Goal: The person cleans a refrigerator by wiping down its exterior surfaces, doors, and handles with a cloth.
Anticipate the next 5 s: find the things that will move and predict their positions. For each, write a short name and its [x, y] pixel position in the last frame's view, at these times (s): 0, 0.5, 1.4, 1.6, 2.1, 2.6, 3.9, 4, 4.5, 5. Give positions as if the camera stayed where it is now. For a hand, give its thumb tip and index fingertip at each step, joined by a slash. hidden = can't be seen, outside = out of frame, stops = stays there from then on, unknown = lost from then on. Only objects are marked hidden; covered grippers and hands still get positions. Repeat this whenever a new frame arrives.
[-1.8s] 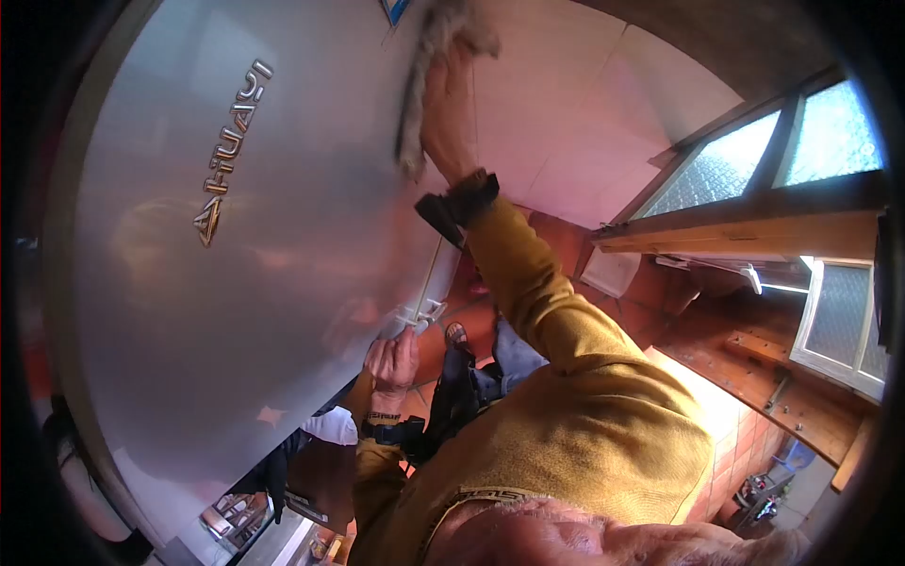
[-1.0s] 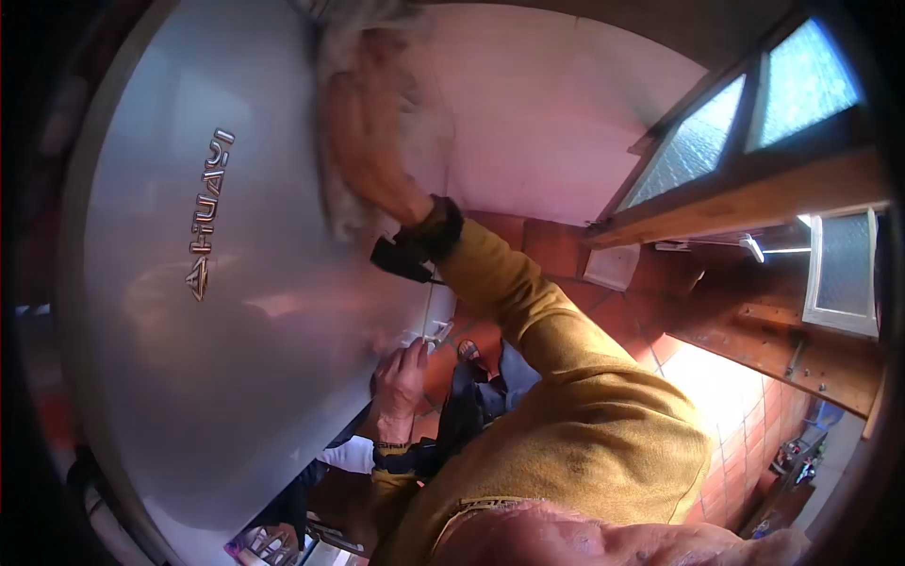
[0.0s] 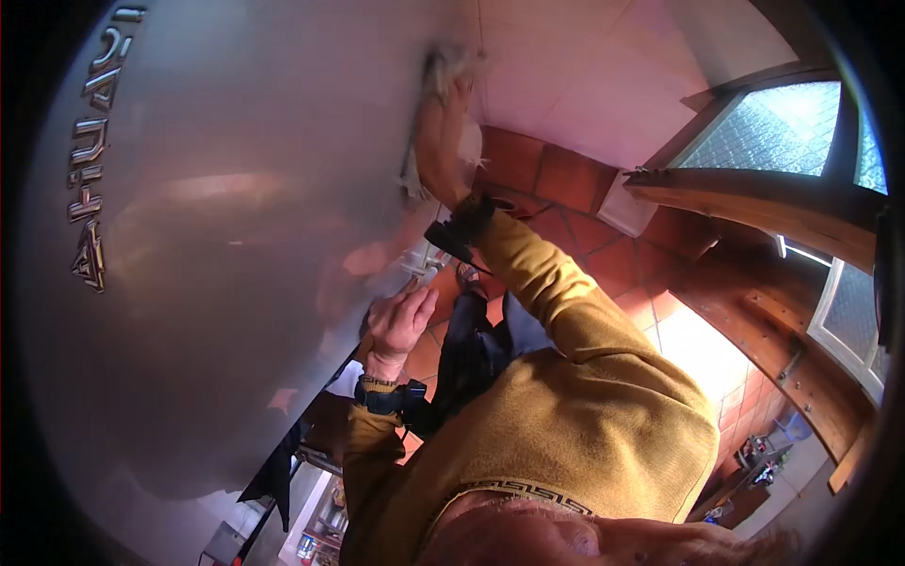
grey-white cleaning cloth: [441, 99] [393, 137] [370, 216] [364, 206] [432, 225] [419, 126] [497, 255] [514, 280] [516, 312] [525, 297]
left hand: [432, 292]/[425, 287] [444, 319]/[424, 303] [428, 317]/[418, 312] [434, 320]/[423, 314] [426, 312]/[419, 311] [433, 318]/[421, 313] [439, 300]/[429, 306] [442, 302]/[431, 308] [439, 297]/[430, 301] [424, 303]/[422, 301]
right hand: [427, 104]/[439, 82] [361, 231]/[364, 183] [363, 240]/[381, 222] [356, 251]/[375, 233] [444, 175]/[442, 176] [434, 90]/[426, 95] [523, 230]/[500, 240] [538, 260]/[517, 265] [542, 296]/[523, 295] [547, 279]/[527, 281]

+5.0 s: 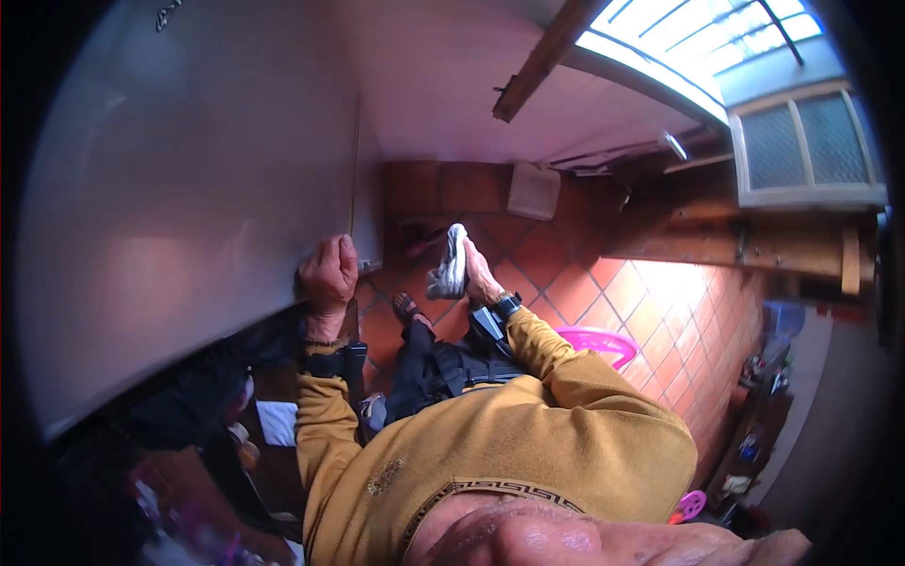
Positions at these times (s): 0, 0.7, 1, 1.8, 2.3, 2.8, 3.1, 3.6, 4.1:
grey-white cleaning cloth: [451, 263] [426, 204] [408, 212] [302, 263] [337, 259] [345, 262] [348, 265] [362, 271] [339, 270]
left hand: [345, 238]/[344, 239] [316, 233]/[314, 230] [323, 258]/[313, 251] [354, 273]/[333, 278] [365, 257]/[336, 280] [372, 254]/[351, 276] [367, 253]/[352, 273] [361, 257]/[351, 267] [364, 260]/[354, 270]
right hand: [465, 238]/[448, 248] [430, 187]/[421, 194] [415, 212]/[404, 192] [329, 299]/[303, 256] [351, 278]/[337, 265] [356, 274]/[346, 257] [357, 274]/[350, 260] [330, 275]/[350, 270] [317, 271]/[313, 262]

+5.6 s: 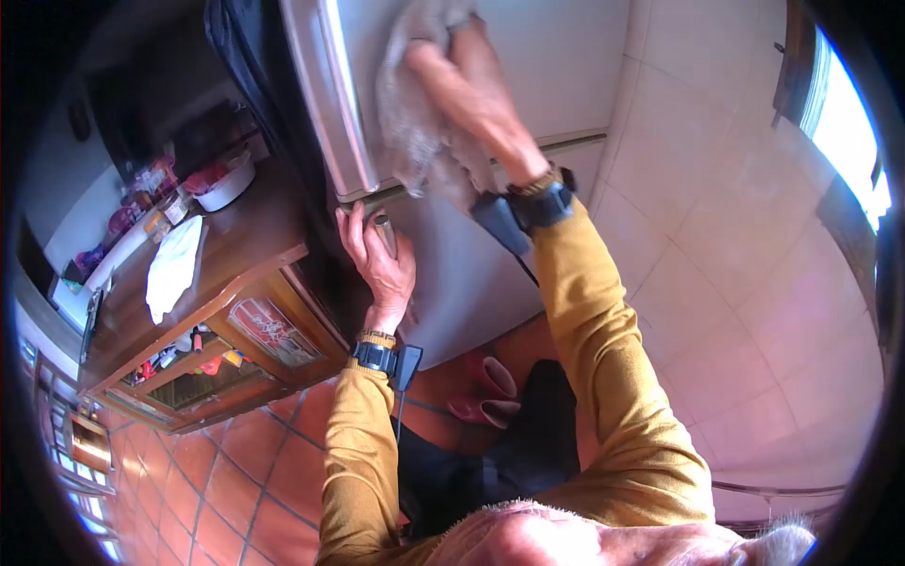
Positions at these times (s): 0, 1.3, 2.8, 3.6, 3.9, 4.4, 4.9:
grey-white cleaning cloth: [417, 106] [383, 72] [381, 102] [373, 51] [376, 36] [389, 63] [382, 106]
right hand: [411, 45]/[425, 41] [377, 6]/outside [386, 95]/[392, 72] [380, 58]/[388, 33] [380, 54]/[394, 28] [387, 69]/[399, 45] [378, 102]/[385, 77]

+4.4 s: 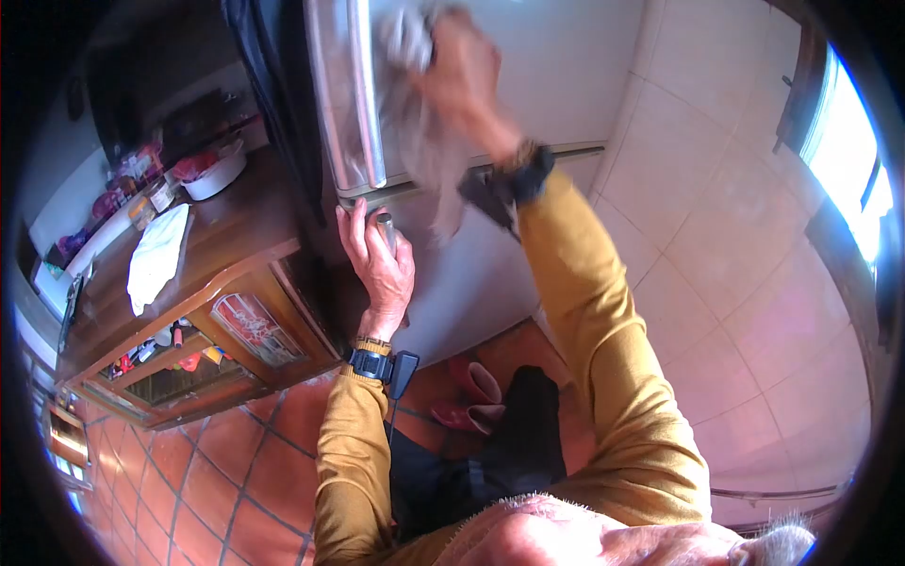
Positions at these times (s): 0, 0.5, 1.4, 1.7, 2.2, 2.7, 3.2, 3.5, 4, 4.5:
grey-white cleaning cloth: [409, 57] [398, 100] [396, 41] [392, 51] [399, 86] outside [386, 20] [373, 62] [368, 42] [372, 64]
right hand: [406, 63]/[422, 40] [394, 96]/[405, 71] [393, 61]/[411, 44] [393, 63]/[405, 34] [395, 91]/[406, 62] outside outside [350, 66]/[356, 44] outside outside

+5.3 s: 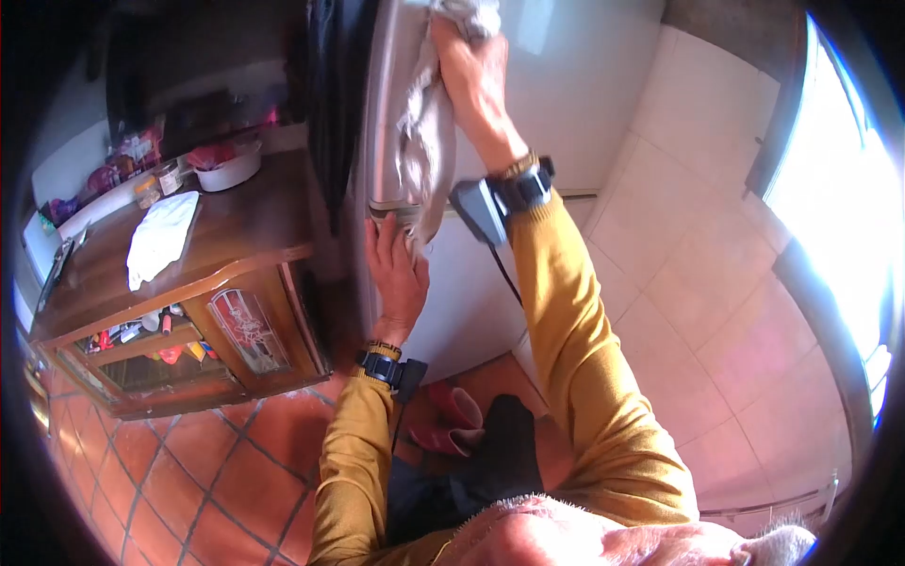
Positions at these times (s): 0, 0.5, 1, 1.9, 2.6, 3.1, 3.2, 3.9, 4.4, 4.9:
grey-white cleaning cloth: [431, 85] [430, 93] [435, 90] [426, 126] [476, 229] [413, 287] [372, 275] [393, 102] [380, 170] [374, 186]
left hand: [412, 257]/[401, 223] [416, 259]/[405, 228] [417, 258]/[404, 230] [418, 254]/[405, 227] [415, 254]/[407, 229] [395, 292]/[403, 282] [348, 272]/[364, 265] [409, 7]/outside [375, 187]/[383, 156] [369, 197]/[373, 168]
right hand: [447, 19]/[446, 22] [433, 38]/[435, 32] [419, 85]/[419, 73] [452, 27]/[460, 2] [468, 229]/[469, 222] [434, 295]/[447, 277] [470, 206]/[472, 225] [409, 143]/[444, 101] stops

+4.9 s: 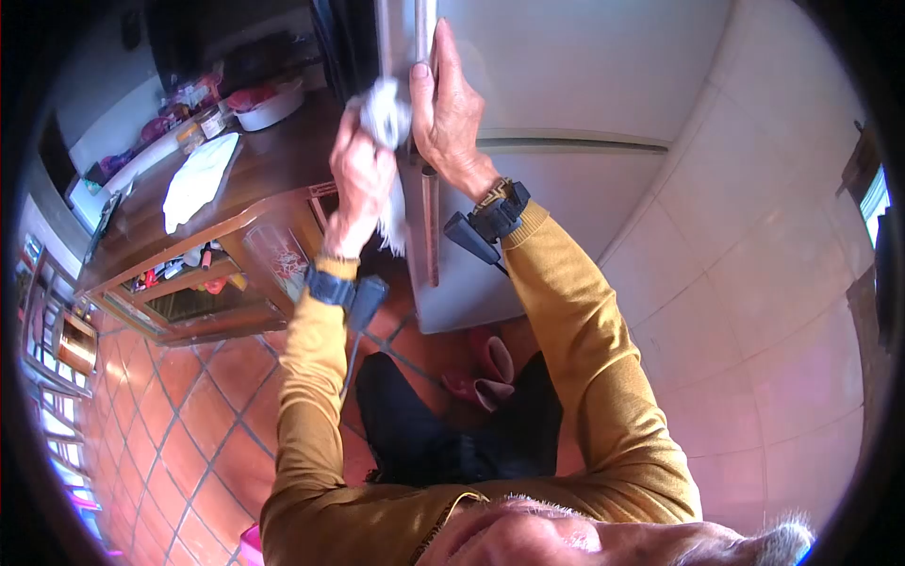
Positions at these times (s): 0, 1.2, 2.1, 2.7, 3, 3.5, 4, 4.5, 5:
grey-white cleaning cloth: [385, 120] [403, 155] outside outside outside outside outside [363, 117] [424, 211]
left hand: [380, 132]/[381, 101] [386, 148]/[391, 117] outside outside outside outside outside [358, 104]/[367, 78] [409, 207]/[417, 178]
right hand: [419, 70]/[446, 24] [420, 67]/[446, 22] [420, 65]/[451, 18] [420, 72]/[447, 22] [421, 66]/[450, 18] [419, 68]/[448, 20] [416, 71]/[445, 20] [410, 75]/[438, 20] [426, 87]/[440, 46]

